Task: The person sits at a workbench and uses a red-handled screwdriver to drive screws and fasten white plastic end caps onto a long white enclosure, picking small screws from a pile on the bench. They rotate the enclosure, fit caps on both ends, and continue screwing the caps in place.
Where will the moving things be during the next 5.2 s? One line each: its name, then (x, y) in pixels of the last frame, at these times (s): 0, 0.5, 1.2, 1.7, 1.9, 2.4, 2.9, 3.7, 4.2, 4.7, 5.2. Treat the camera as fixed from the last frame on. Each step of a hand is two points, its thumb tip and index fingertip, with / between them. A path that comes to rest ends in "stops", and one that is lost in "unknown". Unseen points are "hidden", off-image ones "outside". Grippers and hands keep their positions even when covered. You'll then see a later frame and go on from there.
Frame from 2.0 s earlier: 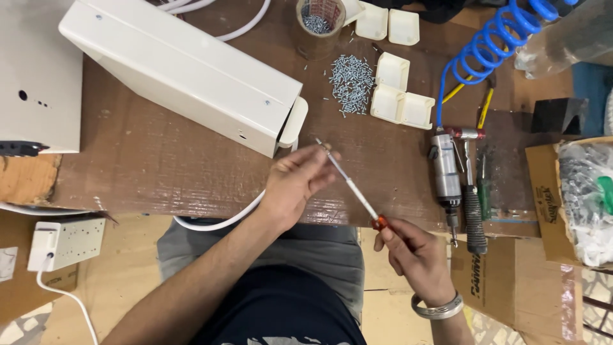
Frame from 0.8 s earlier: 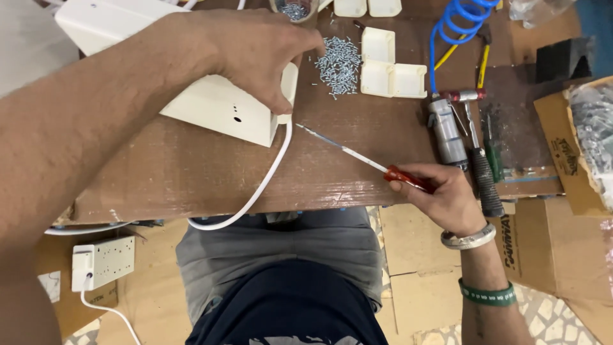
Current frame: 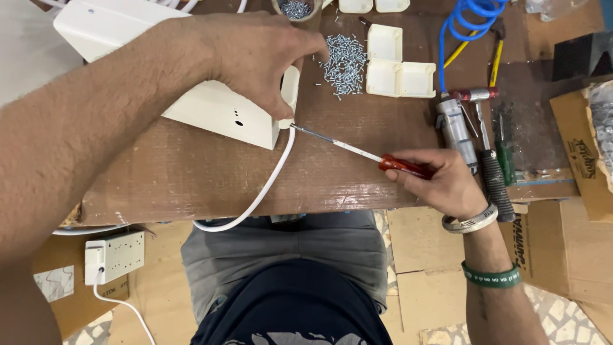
red-handled screwdriver: (369, 156) (365, 145) (364, 147) (363, 165) (362, 174) (367, 174) (364, 179) (360, 175) (361, 182) stops
long white enclosure with cable: (180, 72) (176, 71) (176, 71) (184, 81) (186, 84) (192, 87) (190, 84) (189, 88) stops
right hand: (391, 177)/(390, 160) (388, 166)/(385, 147) (384, 167)/(383, 152) (381, 184)/(389, 169) (380, 190)/(391, 175) (387, 184)/(393, 170) (388, 187)/(389, 181) (376, 200)/(381, 185) (378, 204)/(379, 187) (382, 194)/(374, 190) (377, 191)/(382, 201)

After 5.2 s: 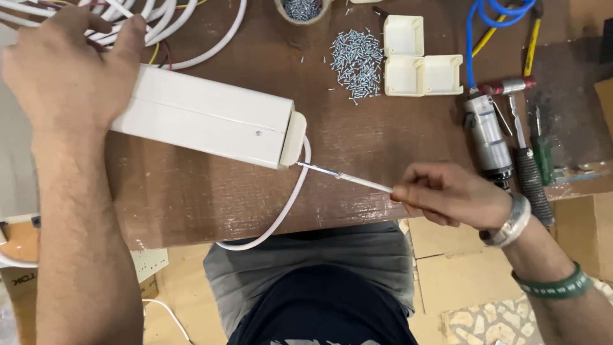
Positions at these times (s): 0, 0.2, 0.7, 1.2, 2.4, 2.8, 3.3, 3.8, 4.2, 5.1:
red-handled screwdriver: (379, 187) (374, 178) (375, 177) (378, 185) (379, 176) (379, 175) (378, 177) (379, 179) (380, 179) (403, 155)
left hand: (122, 40)/(95, 33) (109, 44)/(87, 26) (121, 37)/(91, 35) (123, 33)/(91, 30) (123, 34)/(89, 30) (123, 33)/(87, 30) (124, 32)/(87, 28) (128, 30)/(87, 33) (126, 31)/(87, 26) (129, 27)/(89, 25)
right hand: (401, 195)/(407, 203) (396, 196)/(409, 182) (400, 200)/(405, 186) (398, 188)/(394, 201) (401, 186)/(399, 182) (401, 186)/(397, 181) (400, 181)/(399, 186) (398, 188)/(395, 186) (404, 192)/(392, 183) (438, 183)/(432, 155)

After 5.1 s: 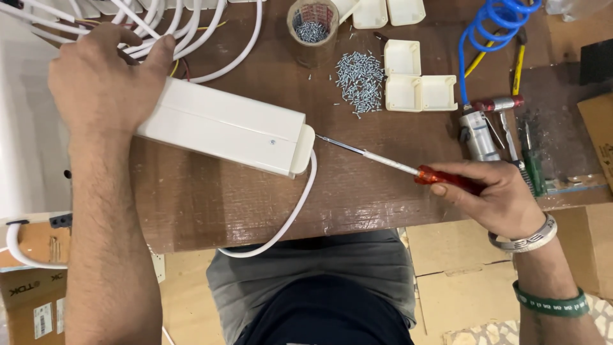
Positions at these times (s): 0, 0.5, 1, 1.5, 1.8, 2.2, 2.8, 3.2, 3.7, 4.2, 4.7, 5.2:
red-handled screwdriver: (403, 168) (400, 164) (399, 162) (400, 159) (392, 161) (390, 163) (396, 158) (395, 161) (395, 160) (395, 161) (392, 161) (390, 155)
left hand: (164, 46)/(128, 43) (165, 49)/(129, 53) (164, 54)/(129, 55) (161, 55)/(133, 51) (157, 55)/(125, 55) (157, 56)/(124, 62) (156, 54)/(122, 59) (155, 55)/(120, 63) (156, 52)/(122, 51) stops
right hand: (436, 194)/(430, 168) (426, 177)/(424, 160) (421, 171)/(426, 154) (424, 164)/(425, 157) (416, 188)/(416, 175) (416, 171)/(415, 167) (418, 164)/(410, 171) (424, 172)/(420, 160) (421, 170)/(418, 164) (418, 171)/(416, 160) (413, 171)/(413, 151) (410, 172)/(415, 147)

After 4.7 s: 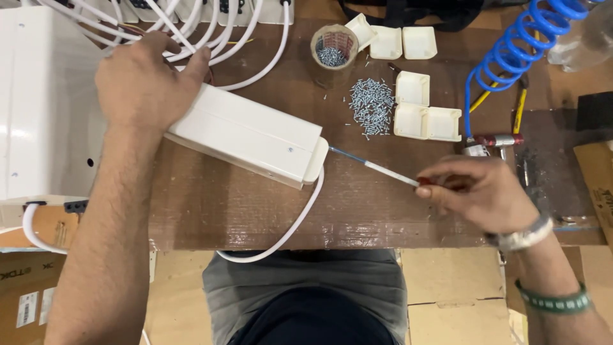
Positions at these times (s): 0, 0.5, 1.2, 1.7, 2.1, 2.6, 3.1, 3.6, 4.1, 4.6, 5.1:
red-handled screwdriver: (404, 179) (404, 173) (411, 181) (391, 217) (384, 219) (383, 216) (384, 218) (382, 219) (381, 230) (381, 225) (383, 213)
left hand: (201, 53)/(171, 51) (201, 55)/(170, 49) (207, 56)/(174, 47) (205, 57)/(174, 48) (205, 59)/(174, 48) (200, 62)/(171, 49) (200, 66)/(172, 56) (203, 70)/(175, 59) (198, 68)/(172, 59) (194, 73)/(168, 64) (202, 72)/(173, 63)
right hand: (423, 191)/(425, 172) (420, 191)/(428, 168) (441, 207)/(441, 181) (415, 240)/(415, 218) (403, 243)/(406, 220) (406, 233)/(408, 215) (397, 237)/(409, 219) (401, 243)/(410, 228) (401, 232)/(393, 249) (396, 236)/(402, 224) (402, 228)/(408, 210)

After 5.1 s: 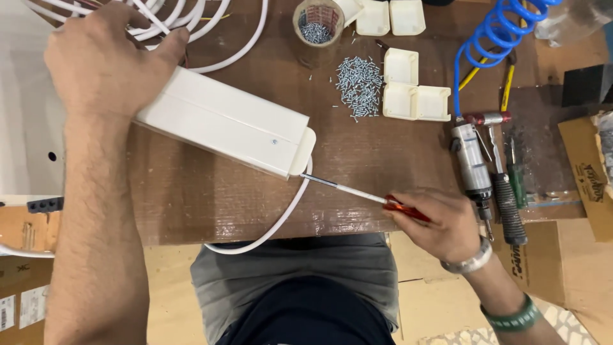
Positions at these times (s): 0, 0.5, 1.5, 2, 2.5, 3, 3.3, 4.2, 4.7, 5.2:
red-handled screwdriver: (372, 197) (375, 196) (423, 180) (420, 144) (420, 144) (420, 144) (420, 144) (420, 144) (420, 144) hidden
long white enclosure with cable: (211, 117) (216, 119) (220, 110) (206, 97) (189, 81) (195, 79) (185, 74) (251, 142) (193, 185) outside
left hand: (173, 41)/(137, 30) (180, 43)/(144, 29) (162, 31)/(133, 20) (122, 39)/(105, 25) (114, 40)/(86, 16) (116, 42)/(94, 22) (103, 46)/(71, 21) (223, 176)/(231, 172) (176, 251)/(205, 211) outside
right hand: (389, 211)/(395, 193) (390, 221)/(398, 204) (431, 204)/(441, 186) (322, 176)/(350, 121) (294, 135)/(313, 93) (308, 112)/(306, 106) (304, 116)/(308, 109) (318, 172)/(335, 145) (304, 216)/(303, 155) outside

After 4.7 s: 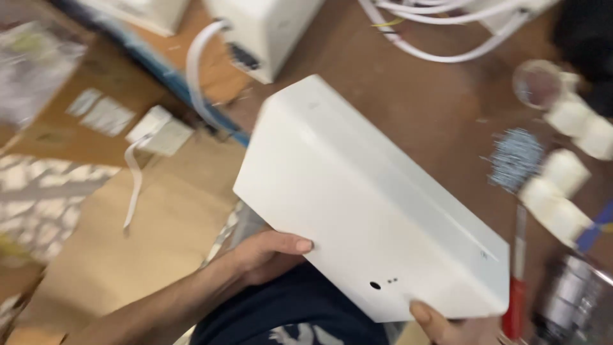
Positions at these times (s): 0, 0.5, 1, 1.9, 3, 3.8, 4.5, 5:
long white enclosure with cable: (364, 206) (167, 223) (176, 214) (197, 238) (168, 203) (164, 137) (172, 166) (172, 166)
left hand: (306, 244)/(326, 215) (81, 264)/(140, 232) (144, 231)/(167, 224) (207, 221)/(213, 223) (173, 197)/(172, 196) (146, 122)/(151, 119) (8, 211)/(12, 197) (205, 257)/(205, 239)
right hand: (415, 300)/(449, 247) (199, 313)/(206, 299) outside outside outside/(224, 343) (200, 284)/(199, 260) (157, 317)/(162, 278) (216, 319)/(218, 279)

